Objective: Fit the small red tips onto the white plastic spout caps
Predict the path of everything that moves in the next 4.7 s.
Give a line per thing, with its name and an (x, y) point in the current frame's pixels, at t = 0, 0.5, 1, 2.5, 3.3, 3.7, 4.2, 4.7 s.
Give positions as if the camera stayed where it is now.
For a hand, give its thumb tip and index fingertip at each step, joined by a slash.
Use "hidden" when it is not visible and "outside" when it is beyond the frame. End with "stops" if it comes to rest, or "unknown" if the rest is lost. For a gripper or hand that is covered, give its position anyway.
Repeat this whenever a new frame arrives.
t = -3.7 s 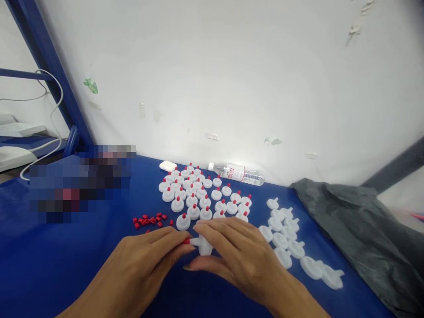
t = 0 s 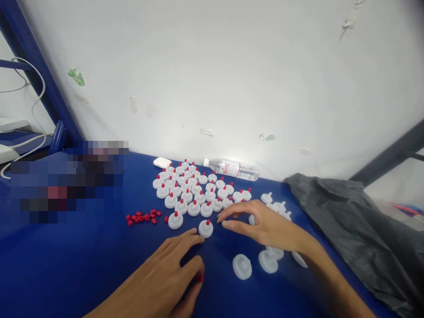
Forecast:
white plastic spout cap: (206, 229) (200, 224) (195, 220) stops
white plastic spout cap: (252, 220) (252, 220) (248, 219) (202, 236) (195, 246) (226, 212) (232, 210) (233, 209)
small red tip: (208, 223) (202, 218) (197, 214) stops
small red tip: (199, 278) hidden hidden (191, 244) (181, 247) (217, 215) (227, 209) (235, 203)
right hand: (225, 221)/(218, 222) (237, 195)/(234, 203) (250, 226)/(249, 217) (196, 251)/(187, 229) (187, 261)/(178, 235) (221, 216)/(216, 214) (232, 200)/(231, 197) (264, 194)/(263, 195)

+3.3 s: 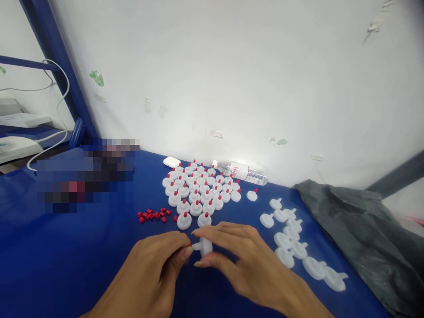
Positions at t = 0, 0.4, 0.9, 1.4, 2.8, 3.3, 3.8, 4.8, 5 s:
white plastic spout cap: (205, 246) (237, 215) (241, 213) stops
white plastic spout cap: (276, 204) (276, 204) (274, 202) (273, 201) (212, 234) (210, 245) (237, 221) (262, 200) (251, 202)
small red tip: (191, 246) (227, 217) (237, 212) (246, 206) stops
small red tip: hidden hidden hidden hidden (200, 236) (194, 238) (224, 219) (262, 195) (256, 197)
left hand: (187, 242)/(183, 270) (171, 226)/(180, 226) unknown
right hand: (198, 261)/(189, 234) (230, 218)/(226, 216) (240, 203)/(240, 200) (273, 199)/(272, 200) (206, 240)/(201, 222) (203, 254)/(201, 232) (209, 267)/(190, 250) (262, 196)/(261, 199) (260, 199)/(259, 199)

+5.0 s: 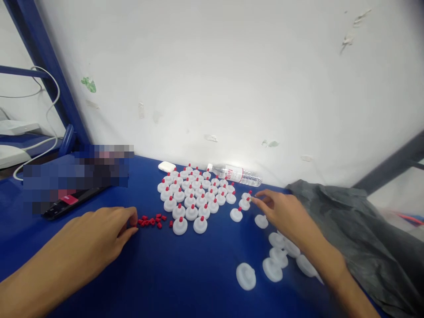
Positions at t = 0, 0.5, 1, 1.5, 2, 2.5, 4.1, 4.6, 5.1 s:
white plastic spout cap: (262, 221) (252, 200) (213, 233) (207, 247) (203, 251) (197, 262) (231, 223) stops
white plastic spout cap: (275, 216) (275, 216) (275, 216) (275, 216) (275, 216) (275, 216) (278, 214) (265, 198) (225, 213)
small red tip: (137, 223) (158, 228) (181, 234) (193, 247) (187, 250) (182, 257) (234, 218) stops
small red tip: hidden hidden hidden hidden hidden hidden hidden (143, 217) (156, 223)
left hand: (137, 225)/(130, 235) (161, 219)/(160, 219) (183, 237)/(193, 232) (195, 247)/(198, 251) (186, 252)/(180, 277) (175, 260)/(175, 272) unknown
right hand: (255, 201)/(254, 201) (251, 203)/(248, 199) (210, 241)/(206, 227) (197, 259)/(199, 237) (195, 265)/(188, 238) (191, 270)/(186, 246) (268, 210)/(274, 207) (264, 197)/(263, 194) (226, 219)/(219, 206)

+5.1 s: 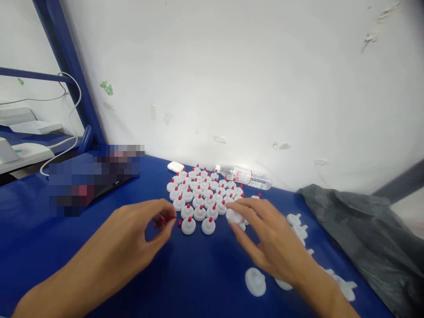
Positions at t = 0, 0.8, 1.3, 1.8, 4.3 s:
white plastic spout cap: (234, 215) (211, 243) (217, 243) (213, 253) (228, 229)
white plastic spout cap: (256, 281) hidden hidden hidden (195, 261)
small red tip: (166, 222) (196, 237) (196, 243) (192, 251) (231, 224)
left hand: (168, 220)/(173, 220) (191, 241)/(201, 252) (196, 245)/(202, 246) (181, 252)/(196, 260) (182, 223)/(191, 227)
right hand: (235, 221)/(228, 207) (215, 251)/(205, 236) (217, 250)/(206, 232) (210, 262)/(203, 245) (200, 274)/(186, 254)

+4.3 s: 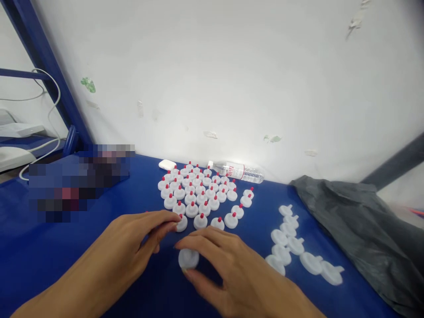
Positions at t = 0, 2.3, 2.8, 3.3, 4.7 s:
white plastic spout cap: (188, 258) (197, 246) (194, 248) stops
white plastic spout cap: (286, 210) (286, 210) (286, 210) (267, 186) (195, 247)
left hand: (170, 221)/(181, 225) (139, 213)/(149, 204) unknown
right hand: (189, 271)/(173, 252) (198, 242)/(199, 237) (283, 187)/(290, 198) (265, 188)/(265, 184) (197, 262)/(188, 237)

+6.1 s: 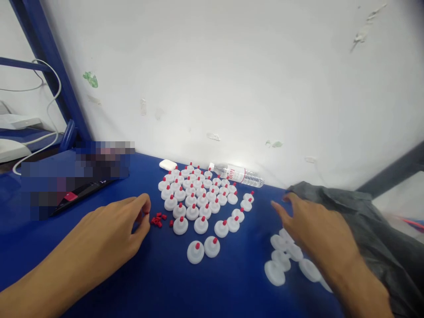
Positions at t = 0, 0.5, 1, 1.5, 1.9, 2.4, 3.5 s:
white plastic spout cap: (286, 223) (279, 218) (236, 212) (206, 247) (199, 251) (204, 226) (250, 213)
small red tip: hidden hidden hidden (189, 243) (190, 241) (192, 238) (255, 206)
left hand: (144, 216)/(139, 226) (160, 213)/(164, 214) (178, 229)/(191, 226) (180, 241)/(203, 241) unknown
right hand: (275, 200)/(279, 199) (281, 217)/(283, 218) (236, 216)/(229, 201) (201, 258)/(197, 231) (198, 259)/(187, 245) (213, 240)/(197, 229) (271, 205)/(268, 203)

